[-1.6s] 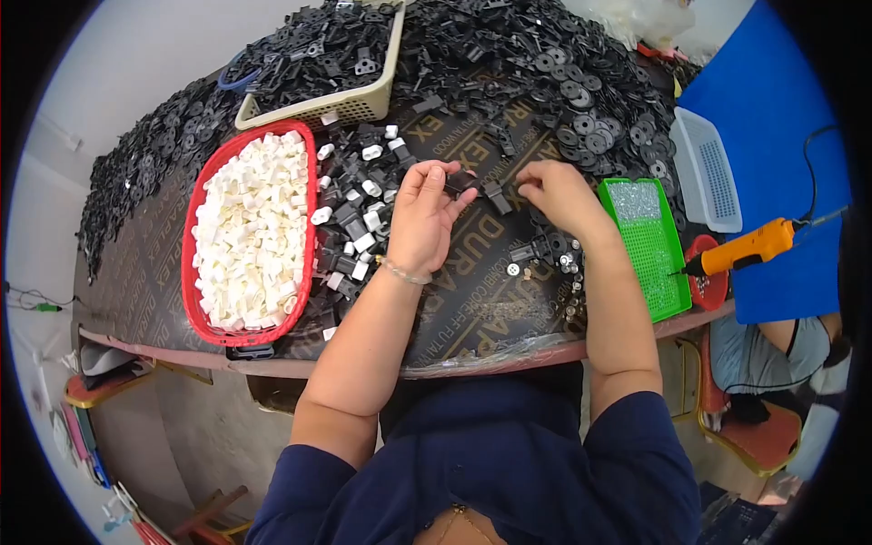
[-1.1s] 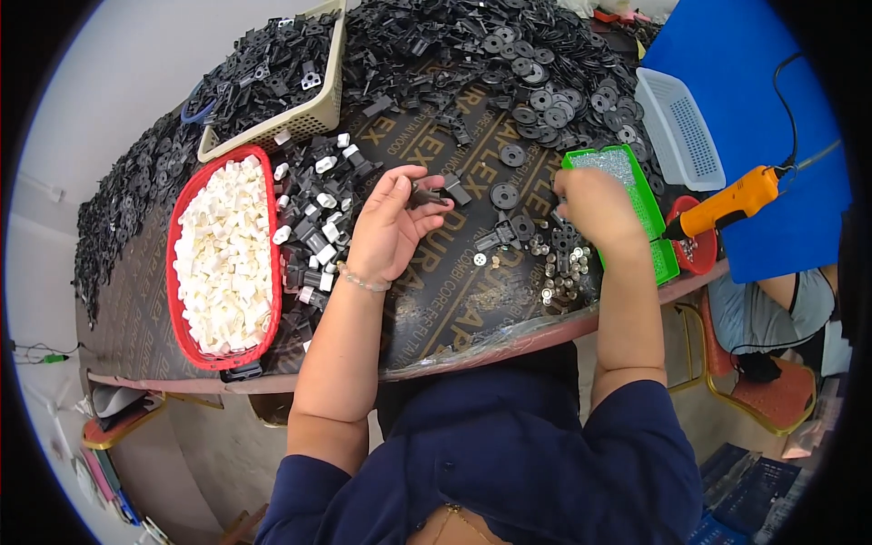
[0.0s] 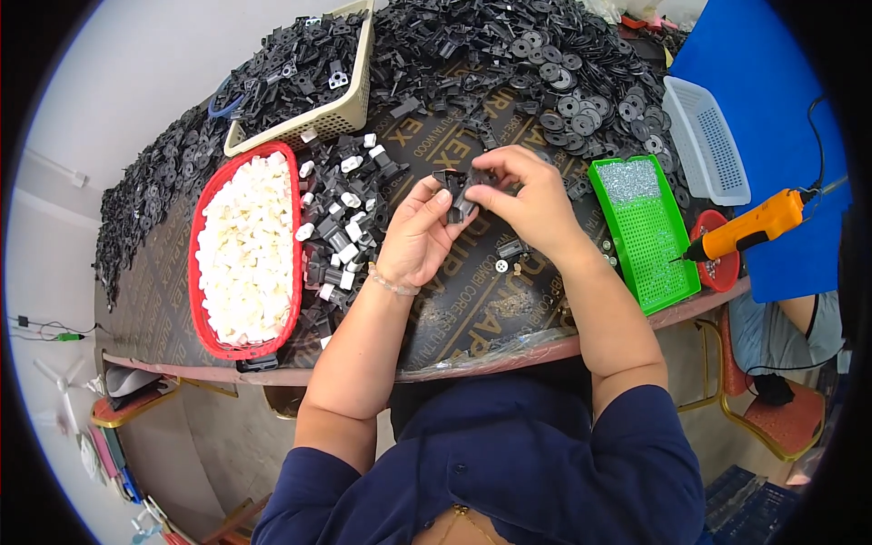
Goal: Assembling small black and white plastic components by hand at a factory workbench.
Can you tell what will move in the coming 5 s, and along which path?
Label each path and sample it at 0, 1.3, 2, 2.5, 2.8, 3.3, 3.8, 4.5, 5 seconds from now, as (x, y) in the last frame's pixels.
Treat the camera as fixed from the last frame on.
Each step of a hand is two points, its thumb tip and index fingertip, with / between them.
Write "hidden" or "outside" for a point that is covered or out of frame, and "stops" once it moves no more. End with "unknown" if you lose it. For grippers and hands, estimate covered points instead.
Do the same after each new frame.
black plastic bracket half: (451, 191) (469, 197) (469, 195) (469, 194) (458, 191) (436, 186) (435, 192) (429, 145) hidden
black plastic bracket half with holes: (476, 185) (477, 191) (466, 191) (459, 192) (448, 190) (427, 186) (427, 196) (432, 142) hidden
white plastic cap: hidden hidden hidden hidden hidden (477, 180) (466, 189) (425, 171) hidden
left hand: (444, 193)/(450, 175) (470, 211)/(470, 199) (475, 201)/(465, 175) (470, 206)/(456, 180) (453, 185)/(444, 161) (443, 191)/(418, 170) (449, 195)/(413, 171) (414, 181)/(450, 176) (424, 184)/(447, 181)
right hand: (477, 196)/(480, 170) (483, 189)/(480, 181) (375, 164)/(367, 142) (274, 228)/(271, 225) (378, 175)/(360, 167) (476, 180)/(480, 169) (465, 193)/(464, 180) (408, 189)/(418, 130) (403, 126)/(415, 111)

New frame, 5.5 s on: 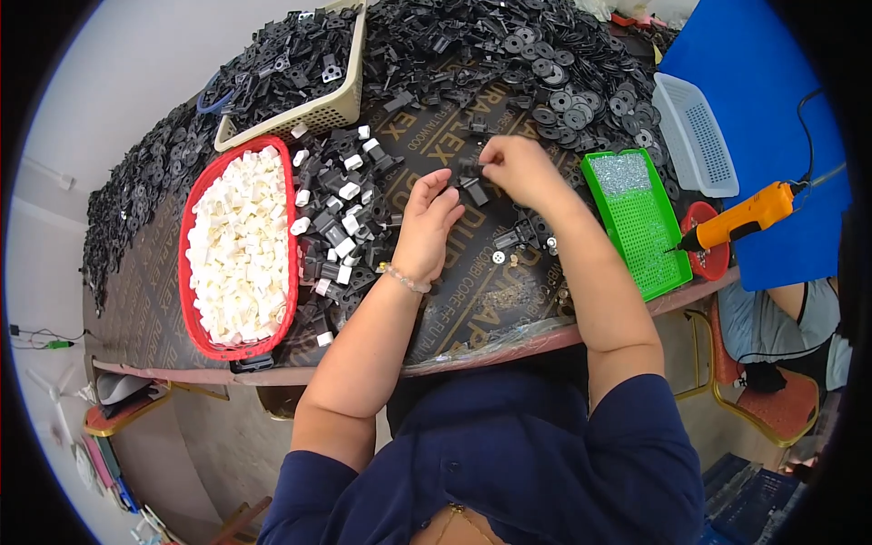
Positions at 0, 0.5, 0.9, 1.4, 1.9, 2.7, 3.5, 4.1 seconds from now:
black plastic bracket half: (474, 191) (444, 184) (439, 178) (444, 186) (456, 179) (460, 189) (436, 175) (435, 176)
black plastic bracket half with holes: (471, 165) (456, 156) (458, 170) (450, 175) (463, 172) (465, 184) (425, 172) (423, 176)
left hand: (450, 190)/(448, 174) (434, 179)/(437, 160) (427, 176)/(432, 159) (429, 175)/(443, 161) (460, 192)/(463, 186) (461, 200)/(465, 173) (435, 182)/(422, 158) (438, 190)/(418, 159)
right hand: (490, 170)/(490, 160) (467, 166)/(462, 148) (467, 192)/(456, 150) (461, 189)/(458, 153) (471, 168)/(471, 164) (275, 244)/(271, 240) (464, 191)/(461, 174) (459, 197)/(457, 174)

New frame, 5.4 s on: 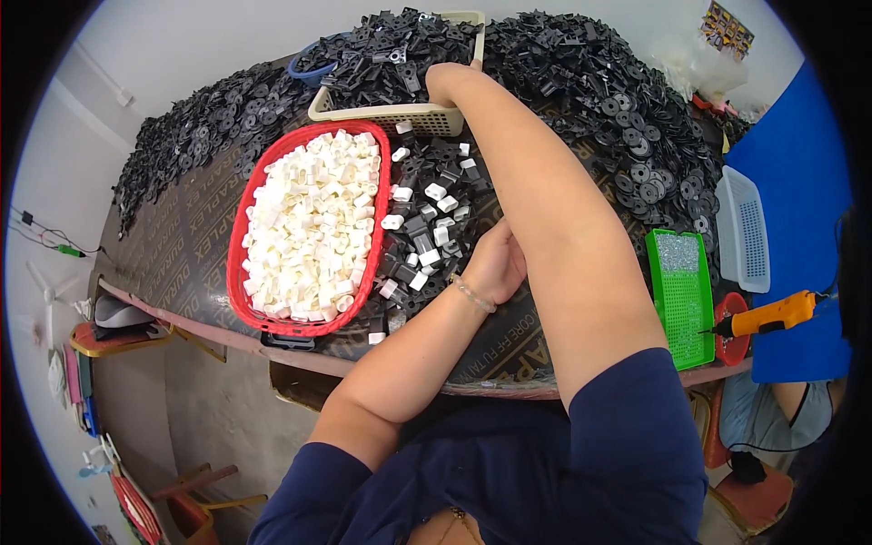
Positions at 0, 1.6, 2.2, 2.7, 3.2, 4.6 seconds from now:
black plastic bracket half: hidden (533, 214) (536, 208) (545, 231) (548, 226) hidden
black plastic bracket half with holes: hidden (549, 206) (560, 231) (556, 222) (557, 221) hidden
left hand: (521, 212)/(548, 212) (534, 232)/(532, 188) (531, 220)/(534, 199) (533, 220)/(549, 214) (551, 237)/(558, 220) (532, 220)/(518, 188)
right hand: (439, 104)/(440, 94) (545, 210)/(539, 206) (555, 246)/(566, 216) (558, 243)/(566, 203) (567, 228)/(566, 207) (502, 193)/(498, 173)

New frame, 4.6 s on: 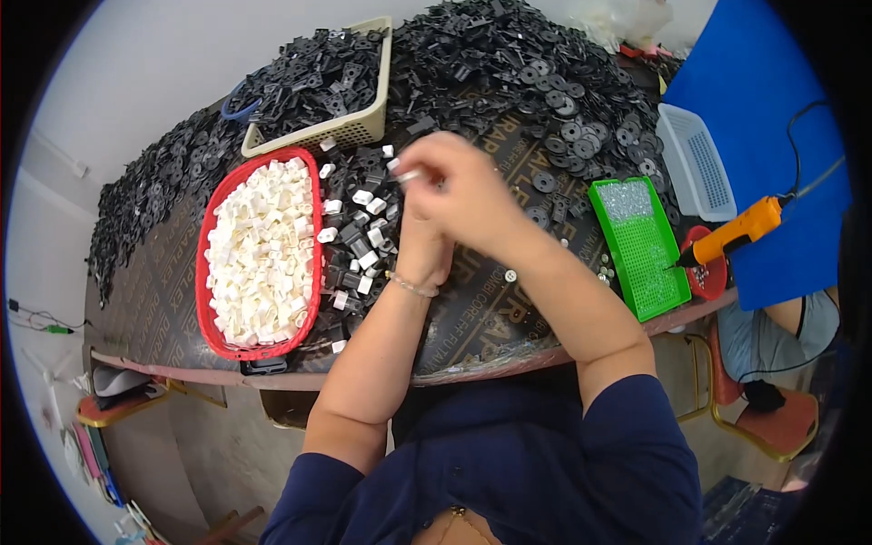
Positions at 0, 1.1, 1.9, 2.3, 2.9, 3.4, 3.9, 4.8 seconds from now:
white plastic cap: (407, 176) (465, 205) hidden hidden hidden hidden hidden hidden
left hand: (458, 201)/(441, 175) (425, 192)/(465, 178) (421, 194)/(461, 186) (431, 192)/(465, 182) (426, 193)/(459, 188) (433, 192)/(461, 189) (503, 253)/(507, 231) (463, 213)/(456, 187)
right hand: (416, 183)/(407, 166) (453, 220)/(454, 163) (273, 227)/(276, 205) (288, 127)/(281, 122) (340, 70)/(350, 61) (481, 134)/(491, 131) (536, 197)/(544, 188) (486, 215)/(472, 182)

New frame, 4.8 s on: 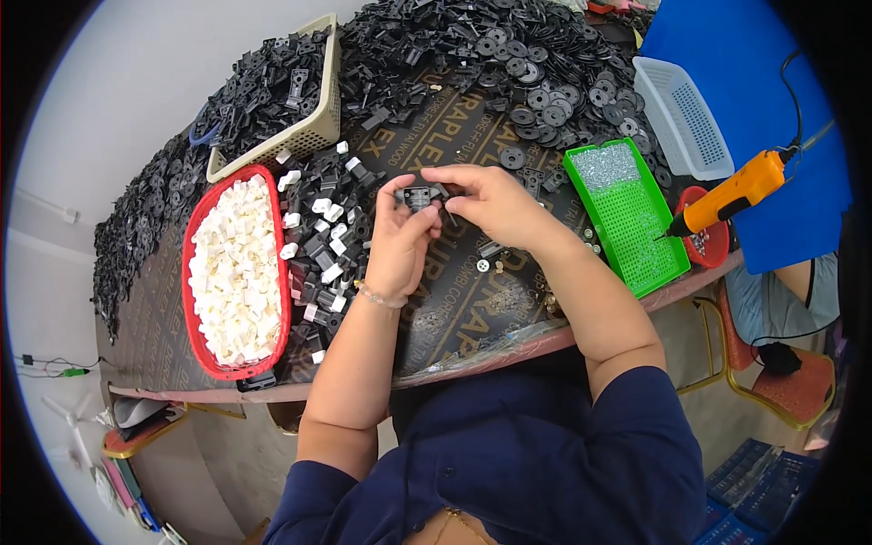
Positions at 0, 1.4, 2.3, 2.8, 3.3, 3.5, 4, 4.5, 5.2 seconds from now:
black plastic bracket half: (417, 198) (439, 199) (413, 195) (411, 197) (408, 195) (404, 196) (372, 187) hidden hidden
black plastic bracket half with holes: (444, 199) (447, 195) (403, 189) (399, 196) (397, 199) (393, 199) (373, 179) hidden hidden
white plastic cap: hidden hidden (537, 211) (522, 196) (440, 197) (438, 196) (384, 207) hidden hidden
left hand: (423, 207)/(414, 180) (442, 216)/(442, 205) (412, 199)/(397, 173) (417, 200)/(398, 175) (422, 203)/(395, 175) (419, 201)/(389, 174) (378, 188)/(421, 166) (414, 200)/(443, 186) (437, 202)/(444, 188)
right hand: (448, 205)/(429, 172) (453, 190)/(454, 188) (521, 196)/(521, 176) (525, 202)/(527, 188) (438, 201)/(431, 190) (434, 201)/(429, 187) (372, 234)/(359, 171) (260, 232)/(248, 222) (529, 183)/(517, 163)

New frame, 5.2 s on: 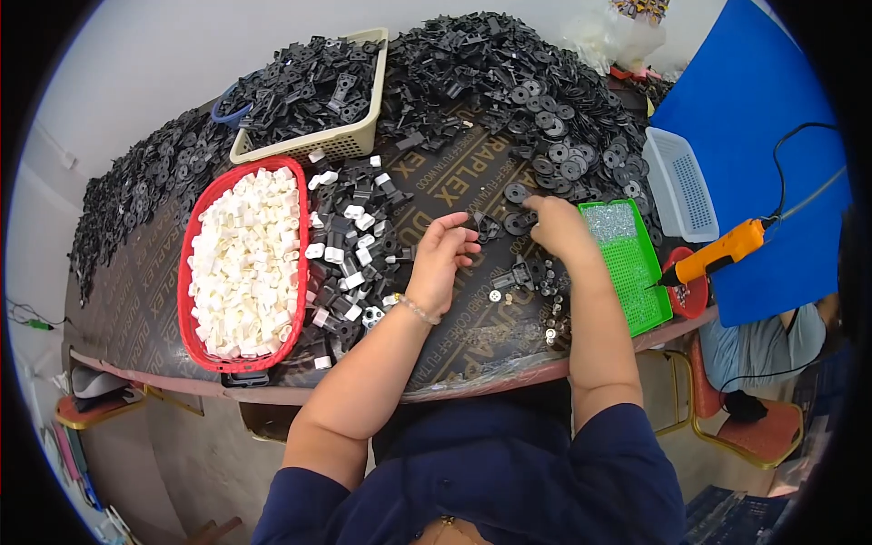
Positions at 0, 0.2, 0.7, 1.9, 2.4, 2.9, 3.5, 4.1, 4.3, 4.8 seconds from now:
black plastic disc: (516, 223) (509, 220) (496, 179) hidden hidden hidden hidden hidden hidden hidden
black plastic bracket half: hidden hidden hidden (442, 218) (456, 245) (446, 225) (439, 217) (453, 225) (459, 232) (465, 243)
left hand: (459, 231)/(465, 219) (479, 251)/(475, 220) (479, 254)/(476, 224) (439, 221)/(439, 201) (472, 253)/(470, 232) (461, 236)/(451, 203) (437, 215)/(432, 194) (450, 223)/(450, 205) (461, 230)/(462, 209) (455, 233)/(468, 215)
right hand: (538, 227)/(530, 207) (519, 229)/(510, 212) (508, 179)/(503, 168) (475, 205)/(475, 195) (445, 146)/(446, 126) (459, 252)/(456, 226) (480, 220)/(471, 204) (489, 244)/(482, 212) (484, 241)/(484, 206) (466, 248)/(475, 213)

